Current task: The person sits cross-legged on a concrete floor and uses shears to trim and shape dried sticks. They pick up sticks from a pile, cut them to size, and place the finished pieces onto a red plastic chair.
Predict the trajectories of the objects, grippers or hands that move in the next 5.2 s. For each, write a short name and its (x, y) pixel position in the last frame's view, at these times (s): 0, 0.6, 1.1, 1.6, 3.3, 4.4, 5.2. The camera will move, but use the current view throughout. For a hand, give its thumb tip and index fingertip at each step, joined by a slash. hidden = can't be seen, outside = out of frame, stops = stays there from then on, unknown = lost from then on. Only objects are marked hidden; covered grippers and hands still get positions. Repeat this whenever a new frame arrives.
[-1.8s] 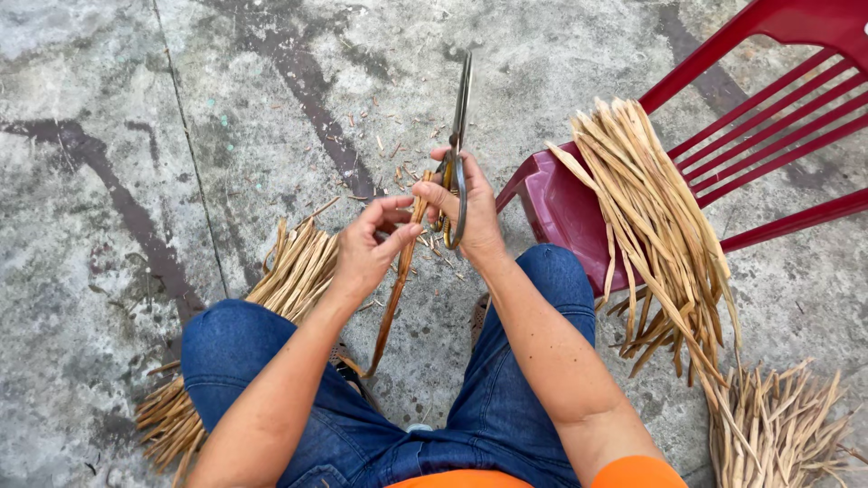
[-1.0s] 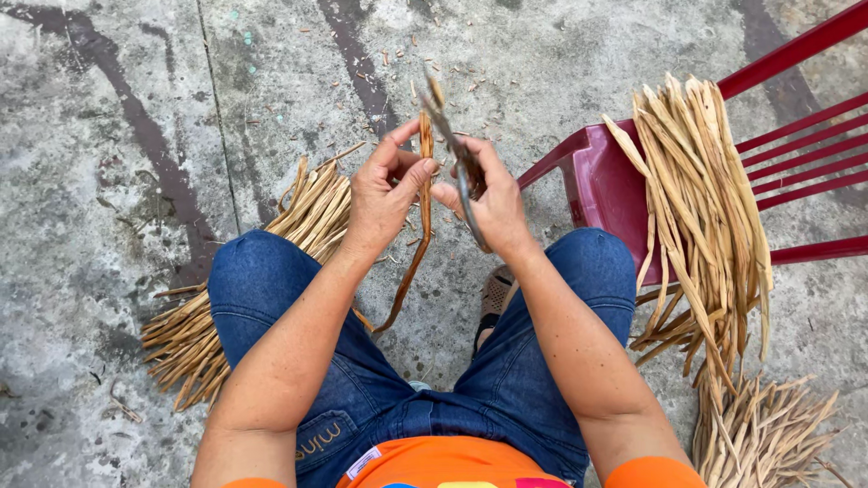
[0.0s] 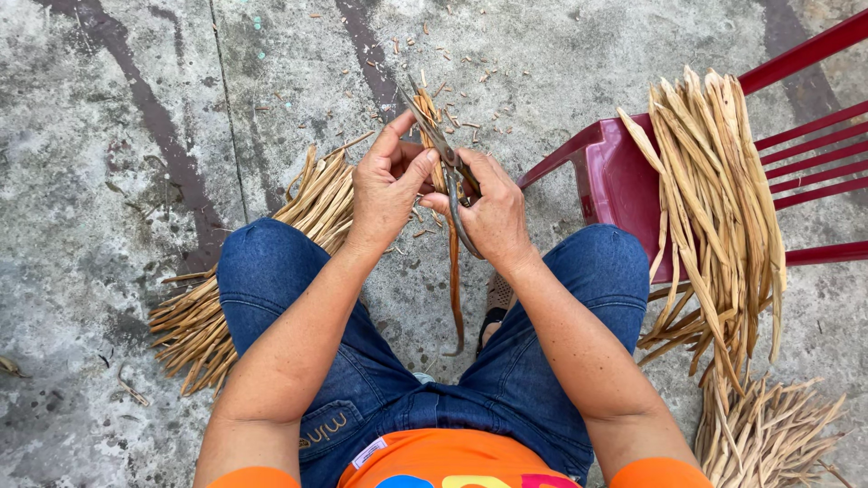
metal shears: (449, 160) (445, 159) (462, 150) (454, 152) outside (465, 150) (451, 192)
brown dried stalk: (452, 224) (454, 223) (449, 216) (454, 224) outside hidden hidden
left hand: (433, 155)/(416, 112) (432, 150)/(414, 104) (436, 152)/(416, 104) (442, 158)/(423, 114) (232, 48)/(223, 23) (318, 232)/(313, 238) (315, 212)/(320, 223)
right hand: (422, 203)/(455, 151) (424, 197)/(443, 151) (433, 192)/(467, 143) (427, 200)/(467, 144) outside (451, 176)/(459, 150) (436, 215)/(443, 189)

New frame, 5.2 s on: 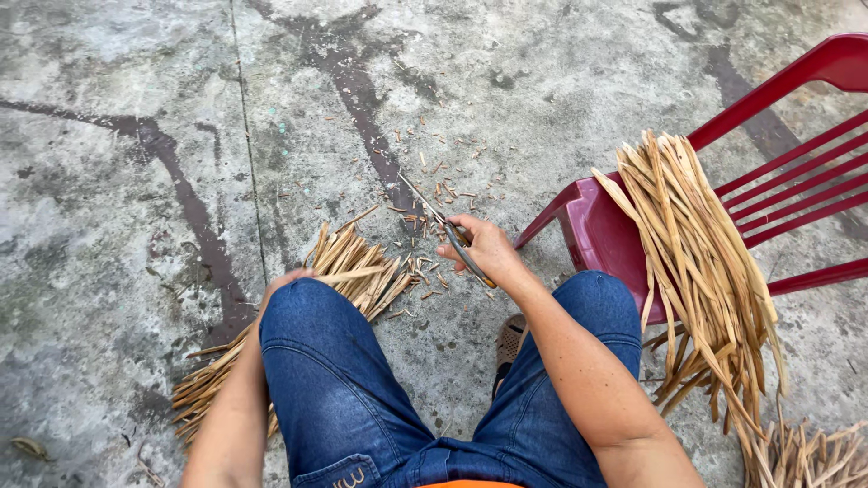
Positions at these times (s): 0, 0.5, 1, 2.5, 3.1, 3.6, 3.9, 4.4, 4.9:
metal shears: (449, 230) (473, 221) (459, 228) (442, 237) (444, 239) (457, 225) (458, 234) (449, 232) (447, 235)
pale tan dried stalk: (332, 277) (405, 237) (439, 295) (443, 274) (444, 269) (451, 270) (453, 277) (452, 279) (456, 285)
left hand: (324, 258)/(329, 270) (403, 242)/(412, 229) (436, 228)/(443, 216) (416, 212)/(412, 196) (420, 214)/(414, 197) (429, 220)/(430, 209) (432, 228)/(438, 213) (423, 215)/(424, 209) (423, 215)/(422, 209)
right hand: (436, 252)/(442, 229) (448, 224)/(453, 212) (434, 249)/(443, 221) (429, 274)/(451, 227) (435, 269)/(454, 231) (444, 259)/(457, 222) (447, 263)/(449, 232) (437, 275)/(456, 225) (439, 275)/(461, 229)

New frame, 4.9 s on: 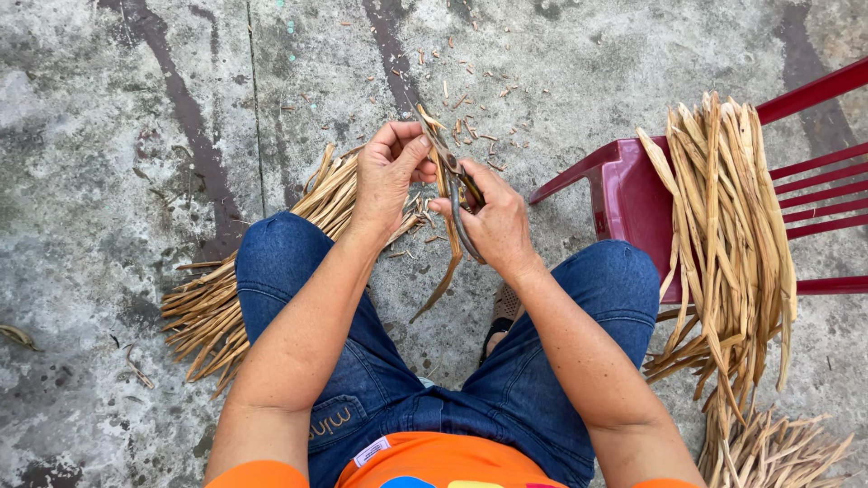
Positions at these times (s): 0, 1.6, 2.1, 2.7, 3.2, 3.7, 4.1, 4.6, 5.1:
metal shears: (449, 164) hidden (705, 125) (505, 188) (481, 180) (487, 131) (483, 129) (460, 120) (445, 124)
golden dried stalk: hidden hidden hidden hidden hidden (376, 101) (413, 193) (438, 187) (448, 194)
left hand: (425, 138)/(424, 132) (354, 109)/(356, 94) (354, 96)/(356, 88) (369, 181)/(366, 187) (381, 191)/(373, 179) (387, 106)/(383, 89) (413, 131)/(424, 105) (430, 130)/(432, 111) (431, 136)/(422, 108)

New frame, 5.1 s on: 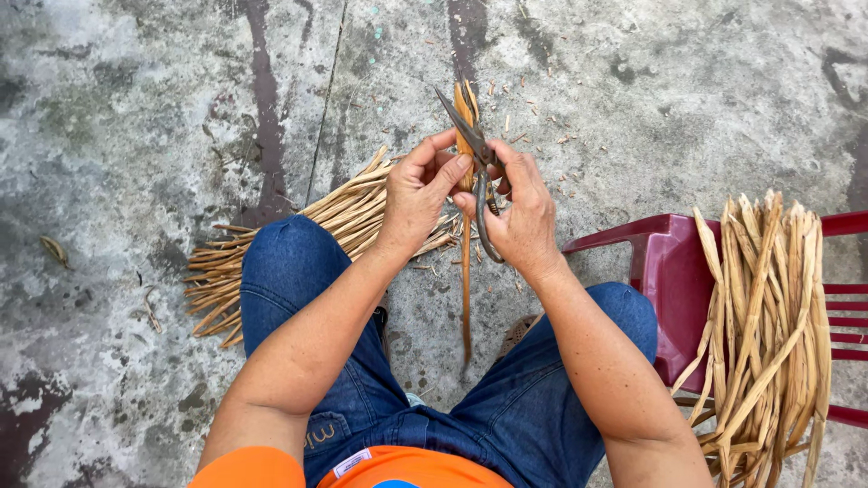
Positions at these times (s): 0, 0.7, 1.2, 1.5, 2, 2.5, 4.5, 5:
metal shears: (481, 153) (451, 160) (451, 172) (447, 168) (447, 172) (453, 174) hidden hidden
golden dried stalk: (467, 224) (445, 234) (442, 234) (437, 224) (448, 238) (448, 248) hidden hidden
left hand: (464, 161)/(463, 132) (439, 166)/(439, 145) (429, 166)/(431, 146) (426, 162)/(422, 129) (429, 167)/(421, 128) (427, 166)/(425, 128) (417, 147)/(427, 140) (420, 158)/(431, 149)
right hand: (455, 197)/(490, 140) (427, 207)/(461, 149) (429, 204)/(457, 157) (423, 216)/(455, 160) (421, 217)/(455, 161) (422, 216)/(462, 161) unknown

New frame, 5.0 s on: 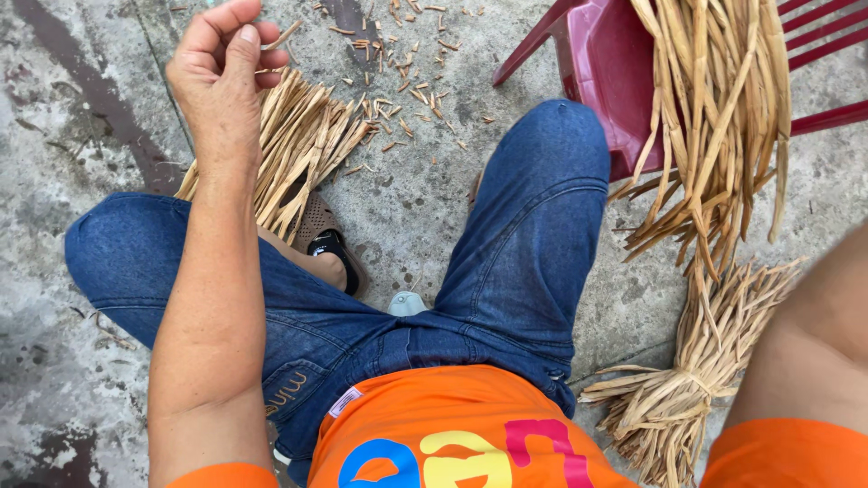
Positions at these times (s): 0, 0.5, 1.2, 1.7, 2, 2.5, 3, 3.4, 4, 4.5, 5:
metal shears: hidden outside outside outside outside outside outside outside outside outside (364, 16)
thin brown dried stalk: hidden hidden hidden (315, 53) (318, 106) (376, 133) (383, 119) (394, 143) (397, 152) (386, 140) (353, 88)
left hand: (249, 30)/(255, 11) (260, 60)/(264, 49) (328, 134)/(324, 119) (316, 42)/(316, 30) (317, 11)/(325, 9) (382, 47)/(380, 38) (376, 49)/(371, 44) (378, 54)/(375, 53) (375, 49)/(377, 54) (346, 33)/(345, 26) (293, 6)/(295, 2)
right hand: (825, 5)/outside outside (417, 33)/outside (409, 31)/outside (395, 25)/outside (386, 16)/outside (374, 27)/outside (375, 31)/outside (373, 30)/outside (376, 25)/outside (361, 76)/outside

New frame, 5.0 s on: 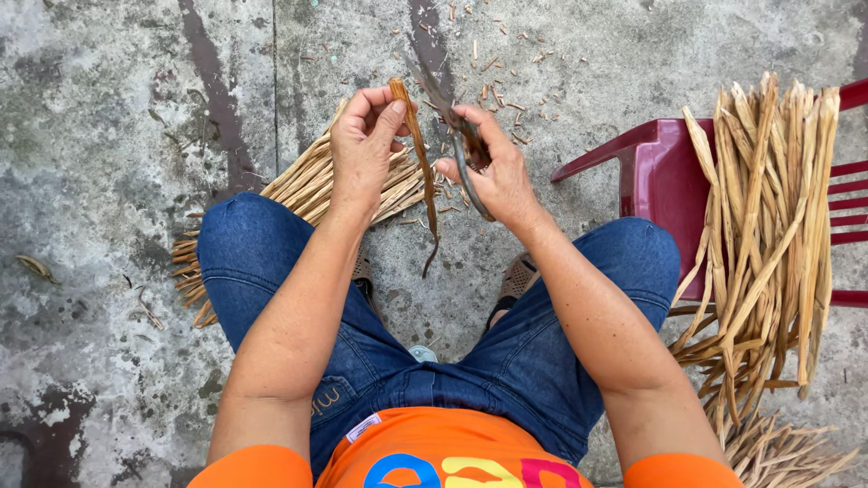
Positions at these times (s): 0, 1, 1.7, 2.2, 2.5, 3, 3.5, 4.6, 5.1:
metal shears: (454, 122) (434, 131) (434, 135) (452, 122) (446, 123) (444, 128) (448, 126) hidden (802, 170)
left hand: (400, 102)/(402, 99) (401, 104)/(408, 107) (398, 105)/(406, 104) (402, 101)/(412, 96) (418, 110)/(422, 98) (419, 112)/(419, 99) (402, 101)/(406, 90) (389, 89)/(392, 80) (392, 96)/(397, 86)
right hand: (437, 167)/(459, 109) (420, 183)/(442, 119) (422, 184)/(443, 126) (436, 166)/(448, 119) (429, 170)/(438, 124) stops

